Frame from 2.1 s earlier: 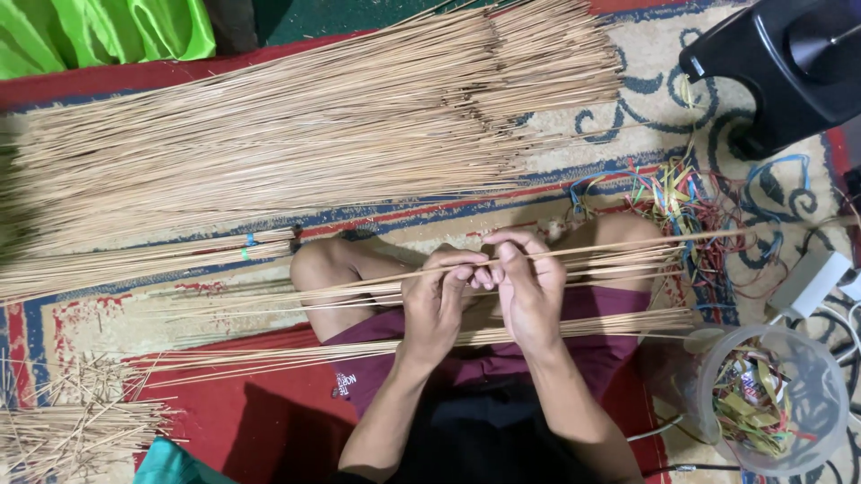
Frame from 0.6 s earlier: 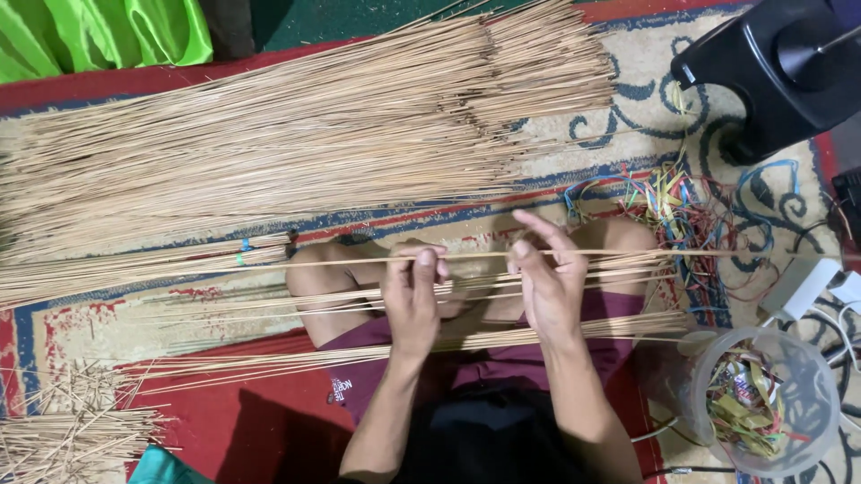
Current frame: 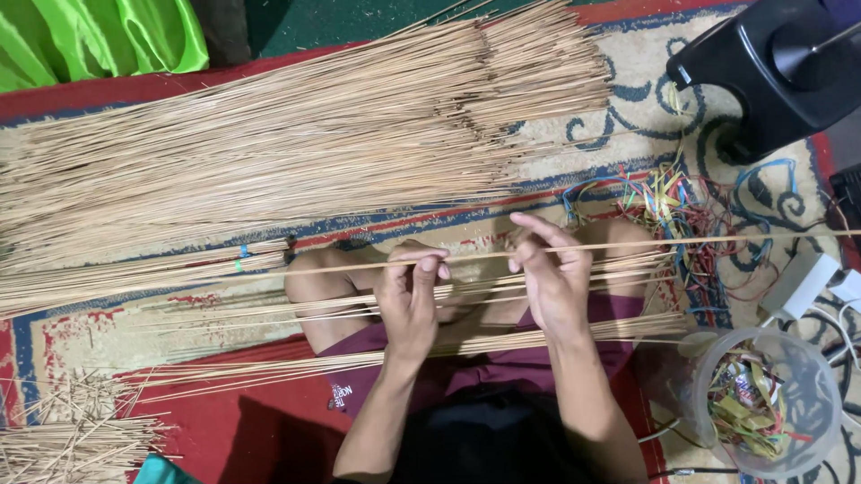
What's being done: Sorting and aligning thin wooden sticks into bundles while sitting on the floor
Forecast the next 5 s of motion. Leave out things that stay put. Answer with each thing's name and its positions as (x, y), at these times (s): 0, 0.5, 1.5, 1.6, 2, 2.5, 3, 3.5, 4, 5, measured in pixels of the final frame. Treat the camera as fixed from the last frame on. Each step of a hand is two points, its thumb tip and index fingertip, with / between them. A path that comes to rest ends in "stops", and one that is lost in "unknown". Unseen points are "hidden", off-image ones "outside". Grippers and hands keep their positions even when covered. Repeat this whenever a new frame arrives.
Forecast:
thin wooden stick: (511, 253) (518, 244) (521, 250) (514, 252) (471, 258) (411, 270) (451, 258) (460, 250) (413, 260) (374, 253)
left hand: (430, 255)/(447, 254) (399, 245)/(426, 246) (446, 254)/(464, 253) (442, 257)/(460, 256) (413, 258)/(435, 258) (426, 265)/(448, 262) (414, 258)/(438, 258) (389, 256)/(414, 255) (431, 254)/(444, 254) (417, 244)/(427, 243)
right hand: (515, 248)/(514, 219) (536, 236)/(520, 239) (531, 242)/(509, 248) (529, 246)/(507, 252) (500, 261)/(492, 264) (494, 256)/(483, 262) (484, 258)/(475, 265) (467, 287)/(496, 204) (505, 245)/(496, 241) (521, 244)/(511, 241)

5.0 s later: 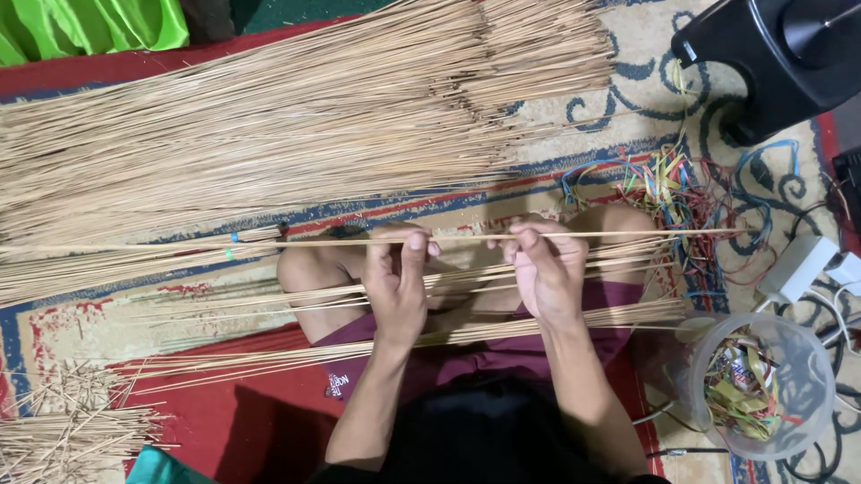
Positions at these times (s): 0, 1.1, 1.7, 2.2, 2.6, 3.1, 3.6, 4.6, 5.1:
thin wooden stick: (370, 242) (387, 274) (387, 254) (351, 261) (333, 254) (270, 263) (244, 262) (184, 271) (182, 273)
left hand: (415, 233)/(425, 232) (459, 259)/(474, 257) (417, 245)/(437, 246) (421, 241)/(442, 240) (419, 236)/(431, 235) (430, 237)/(441, 236) (403, 237)/(429, 240) (455, 238)/(457, 236) (430, 245)/(438, 242)
right hand: (523, 232)/(513, 228) (500, 244)/(497, 245) (548, 230)/(531, 226) (521, 229)/(540, 191) (522, 222)/(545, 185) (521, 225)/(524, 205) (526, 236)/(502, 237) (524, 235)/(504, 234) (517, 240)/(510, 230)

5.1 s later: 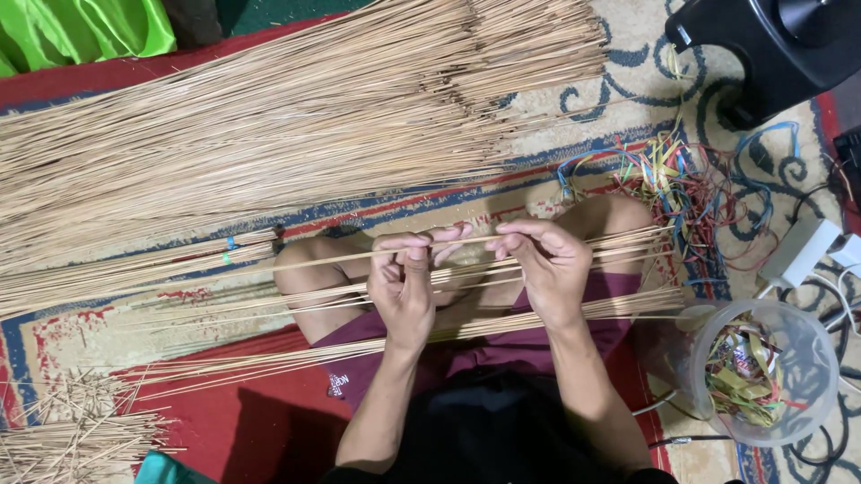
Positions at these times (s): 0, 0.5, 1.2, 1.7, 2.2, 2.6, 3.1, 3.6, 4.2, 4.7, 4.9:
thin wooden stick: (168, 282) (172, 285) (347, 254) (410, 284) hidden hidden hidden hidden hidden hidden hidden
left hand: (418, 244)/(426, 241) (407, 246)/(416, 245) (297, 251)/(303, 238) (296, 291)/(304, 322) (454, 310)/(431, 267) (478, 290)/(467, 291) (506, 292)/(491, 280) (488, 281)/(487, 272) (384, 193)/(375, 193) (319, 138)/(322, 145) (281, 124)/(305, 129)
right hand: (507, 236)/(500, 226) (507, 235)/(493, 228) (649, 210)/(648, 210) (667, 232)/(683, 229) (712, 211)/(707, 199) (670, 216)/(652, 204) (684, 221)/(716, 196) (662, 219)/(670, 197) (461, 158)/(454, 151) (437, 115)/(434, 114) (474, 121)/(468, 120)

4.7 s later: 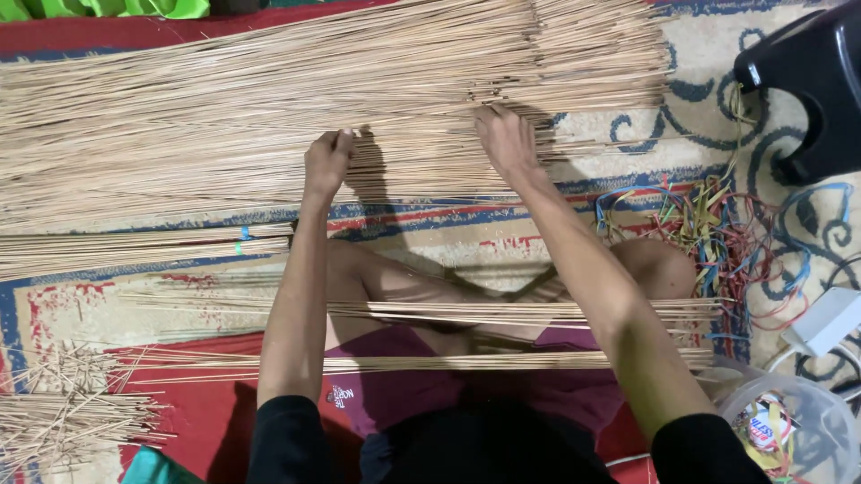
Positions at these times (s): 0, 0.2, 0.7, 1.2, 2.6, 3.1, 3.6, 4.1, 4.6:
thin wooden stick: hidden (343, 135) (647, 226) (710, 275) (750, 339) (787, 357) (789, 384) (787, 374) (743, 355)
left hand: (349, 133)/(350, 140) (312, 117)/(337, 123) (389, 189)/(422, 192) (429, 258)/(466, 264) (377, 269)/(410, 281) (481, 336)/(493, 328) (516, 344)/(517, 337) (521, 342)/(527, 342) (396, 301)/(418, 306)
right hand: (479, 124)/(474, 122) (521, 141)/(514, 139) (685, 191)/(652, 181) (624, 249)/(613, 247) (616, 311)/(601, 309) (589, 316)/(577, 312) (571, 332)/(563, 324) (567, 324)/(550, 331) (611, 315)/(589, 334)

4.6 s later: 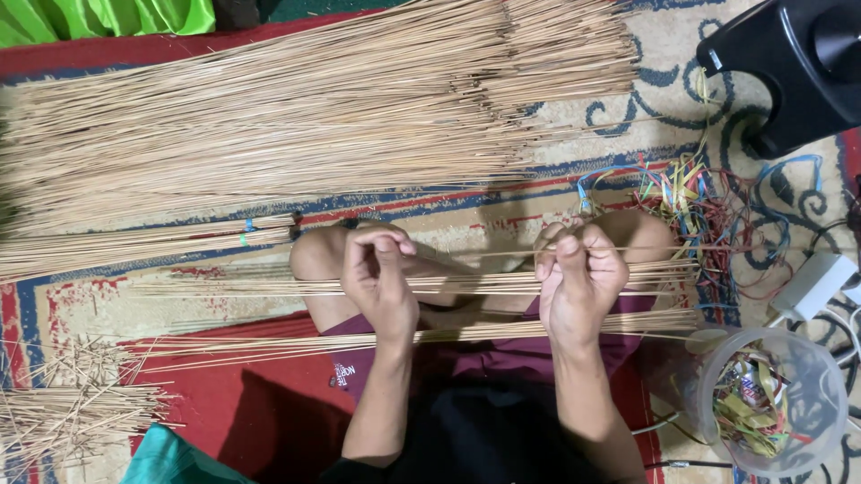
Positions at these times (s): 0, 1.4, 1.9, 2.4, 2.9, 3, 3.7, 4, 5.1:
thin wooden stick: (679, 249) (617, 265) (600, 252) (598, 256) (601, 250) (602, 251) (580, 251) (597, 256) (535, 239)
left hand: (383, 232)/(404, 241) (472, 257)/(485, 261) (457, 255)/(486, 258) (450, 250)/(477, 255) (439, 237)/(471, 241) (458, 241)/(489, 249) (425, 239)/(457, 247) (439, 242)/(472, 249) (431, 234)/(460, 243)
right hand: (571, 235)/(556, 260) (526, 255)/(514, 264) (512, 251)/(503, 232) (527, 244)/(524, 226) (531, 237)/(525, 214) (520, 241)/(516, 218) (534, 237)/(532, 215) (514, 246)/(514, 221) (540, 229)/(537, 211)

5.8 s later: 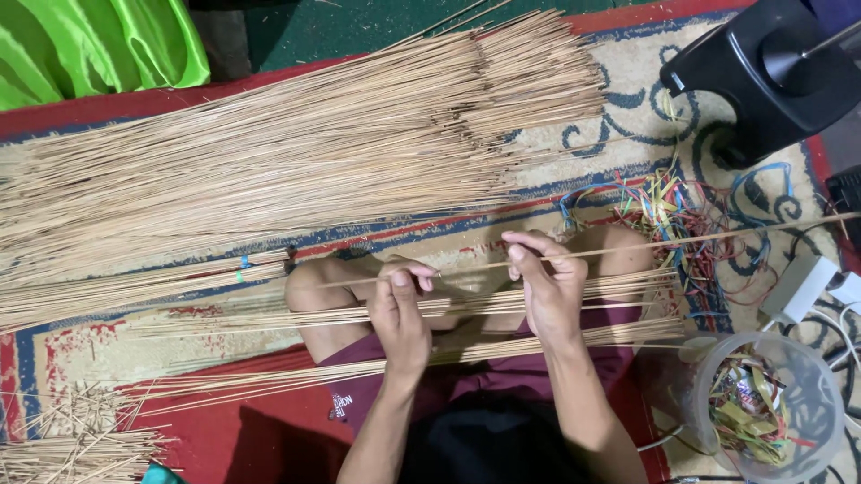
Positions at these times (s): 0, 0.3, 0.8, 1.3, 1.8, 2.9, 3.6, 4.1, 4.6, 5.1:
thin wooden stick: (565, 255) (564, 260) (470, 263) (527, 261) (458, 265) (396, 280) (347, 271) (297, 287) (291, 286) (306, 292)
left hand: (395, 270)/(431, 273) (372, 266)/(409, 268) (402, 260)/(429, 267) (403, 265)/(438, 268) (414, 264)/(445, 267) (407, 273)/(438, 277) (384, 262)/(411, 273) (442, 265)/(461, 279) (432, 273)/(459, 284) (444, 265)/(469, 266)
right hand: (512, 249)/(507, 236) (511, 249)/(508, 237) (506, 250)/(506, 233) (499, 248)/(499, 226) (501, 256)/(496, 233) (505, 246)/(508, 237) (501, 268)/(482, 261) (508, 264)/(498, 266) (493, 275)/(485, 293) (512, 267)/(505, 266)

